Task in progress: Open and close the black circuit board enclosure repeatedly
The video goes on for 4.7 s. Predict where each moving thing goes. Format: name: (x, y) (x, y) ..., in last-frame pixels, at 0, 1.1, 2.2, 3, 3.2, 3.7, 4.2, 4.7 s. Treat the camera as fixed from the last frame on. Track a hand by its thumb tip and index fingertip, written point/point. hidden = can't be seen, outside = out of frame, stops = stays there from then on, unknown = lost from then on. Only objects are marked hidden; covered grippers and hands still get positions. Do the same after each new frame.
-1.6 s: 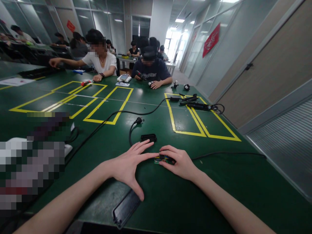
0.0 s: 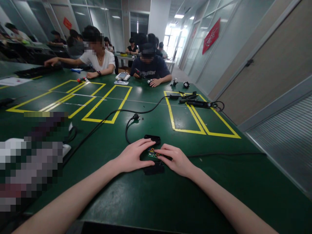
black enclosure bottom shell: (154, 168) (155, 161) stops
left hand: (153, 165)/(157, 143) (144, 149)/(147, 149) (146, 151)/(146, 154) (146, 157)/(143, 160) (146, 158)/(143, 160) (146, 156)/(145, 158) (148, 157)/(147, 158) (146, 157)/(148, 159)
right hand: (158, 155)/(152, 153) (159, 155)/(153, 143) (169, 152)/(169, 159) (167, 155)/(167, 160) (167, 155)/(167, 160) (167, 157)/(165, 158) (165, 164)/(164, 160) (164, 165)/(164, 160)

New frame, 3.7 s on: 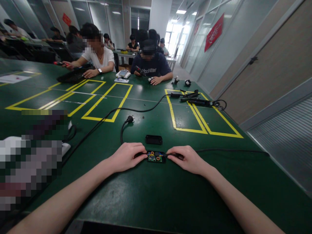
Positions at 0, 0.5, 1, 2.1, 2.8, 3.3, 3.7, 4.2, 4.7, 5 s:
left hand: (147, 155)/(145, 157) (148, 156)/(148, 157) (147, 156)/(148, 158) (146, 156)/(149, 157) (148, 156)/(150, 158) (146, 152)/(147, 152) (146, 152)/(151, 140) (146, 152)/(152, 140) (147, 154)/(156, 143) (148, 154)/(155, 147)
right hand: (168, 156)/(166, 157) (166, 163)/(164, 159) (165, 164)/(165, 159) (164, 163)/(166, 161) (166, 159)/(164, 162) (165, 154)/(161, 157) (166, 147)/(158, 139) (162, 150)/(157, 141) (163, 151)/(162, 153) (165, 152)/(160, 154)

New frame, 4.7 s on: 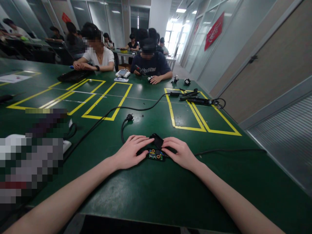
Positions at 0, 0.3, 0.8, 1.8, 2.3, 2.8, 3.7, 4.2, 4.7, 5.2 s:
black enclosure top cover: (157, 140) (155, 142) (156, 147) (156, 152) (155, 152) (155, 153) (156, 153) (156, 154) (155, 154) (155, 151)
left hand: (146, 151)/(155, 141) (147, 152)/(154, 145) (148, 152)/(152, 154) (145, 154)/(146, 157) (146, 161)/(147, 152) (146, 160)/(150, 151) (152, 158)/(152, 153) (153, 159)/(151, 154) (155, 164)/(157, 144) (155, 157)/(153, 151)
right hand: (162, 148)/(161, 150) (164, 149)/(159, 152) (166, 151)/(160, 148) (164, 158)/(165, 157) (163, 160)/(164, 156) (162, 161)/(161, 155) (160, 159)/(158, 154) (158, 160)/(156, 152) (158, 159)/(154, 151) (163, 156)/(155, 151)

